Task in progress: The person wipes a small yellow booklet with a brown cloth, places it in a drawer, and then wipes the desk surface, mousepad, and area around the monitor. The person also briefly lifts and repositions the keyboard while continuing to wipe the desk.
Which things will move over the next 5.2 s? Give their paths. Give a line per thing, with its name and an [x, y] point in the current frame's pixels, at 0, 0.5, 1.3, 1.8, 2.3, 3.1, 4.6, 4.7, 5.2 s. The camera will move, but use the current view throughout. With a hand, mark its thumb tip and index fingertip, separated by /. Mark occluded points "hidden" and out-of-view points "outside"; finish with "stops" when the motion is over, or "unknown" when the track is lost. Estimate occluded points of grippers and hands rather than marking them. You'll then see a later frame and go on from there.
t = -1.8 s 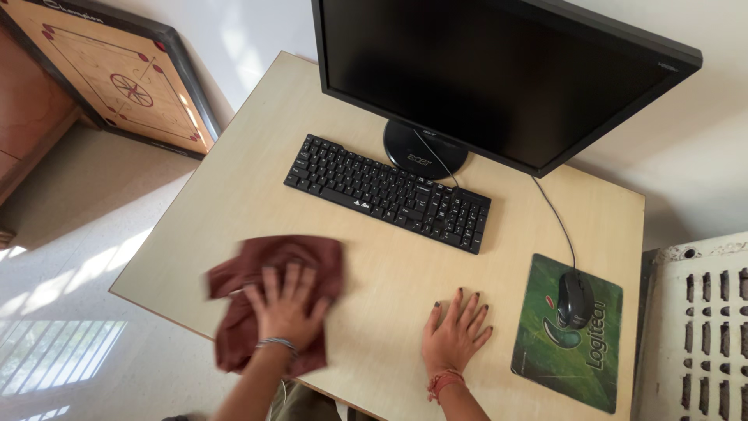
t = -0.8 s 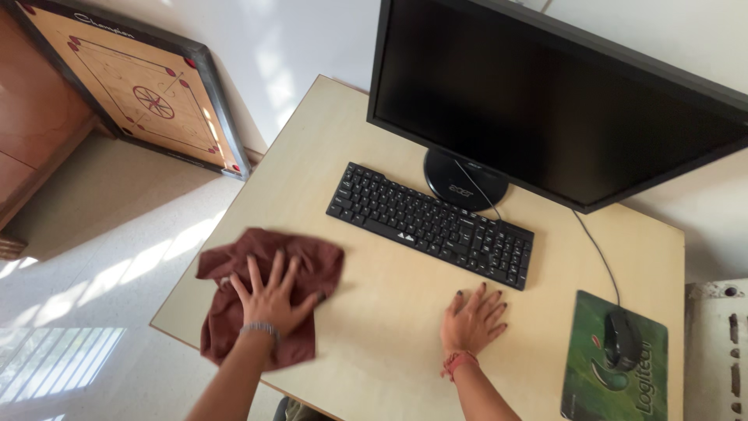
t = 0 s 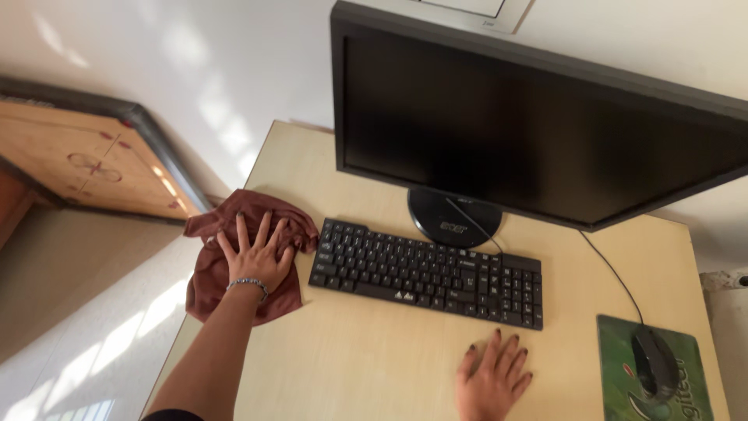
brown cloth: [248, 254] [280, 185] [263, 242] [273, 213] [303, 191] [314, 199] [368, 223] [377, 224] [412, 231]
black keyboard: [427, 272] [427, 272] [419, 282] [423, 289] stops
left hand: [292, 250]/[282, 218] [325, 179]/[314, 154] [301, 243]/[298, 210] [311, 217]/[308, 185] [353, 192]/[339, 172] [375, 185]/[352, 156] [403, 245]/[413, 234] [416, 247]/[424, 235] [469, 250]/[476, 235]
right hand: [474, 350]/[499, 330] [467, 363]/[498, 343] [476, 312]/[503, 305] [486, 296]/[512, 282] stops

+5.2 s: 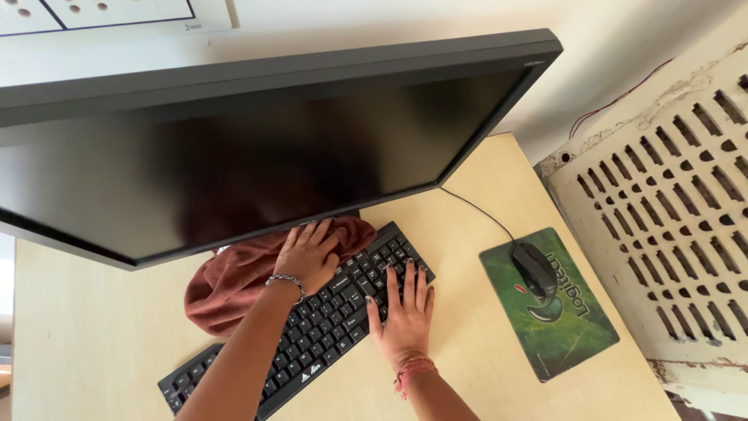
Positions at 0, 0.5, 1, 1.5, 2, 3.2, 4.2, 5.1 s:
brown cloth: [263, 269] [242, 278] [260, 265] [258, 267] [217, 296] [174, 306] [133, 299] [90, 350]
left hand: [333, 256]/[334, 232] [299, 265]/[299, 241] [332, 237]/[332, 228] [329, 241]/[331, 225] [285, 284]/[291, 264] [253, 285]/[250, 254] [233, 233]/[221, 232] [178, 321]/[170, 293]

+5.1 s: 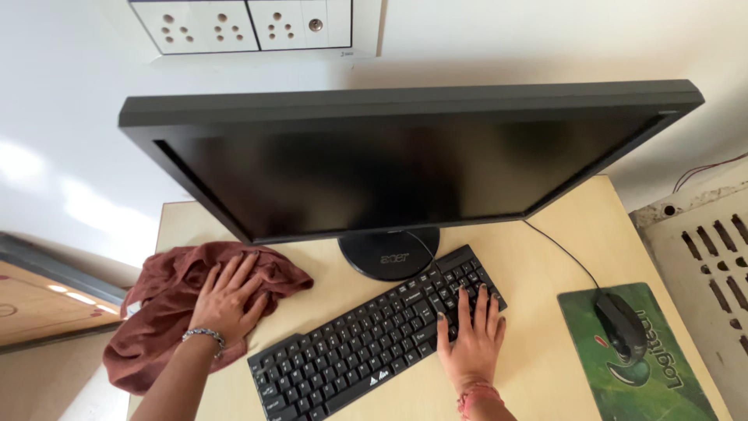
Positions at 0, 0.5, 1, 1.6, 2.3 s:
brown cloth: [193, 306] [171, 271] [177, 331] [170, 327] [161, 269]
left hand: [262, 298]/[258, 272] [252, 247]/[243, 226] [244, 316]/[235, 287] [240, 303]/[230, 278] [219, 234]/[201, 214]

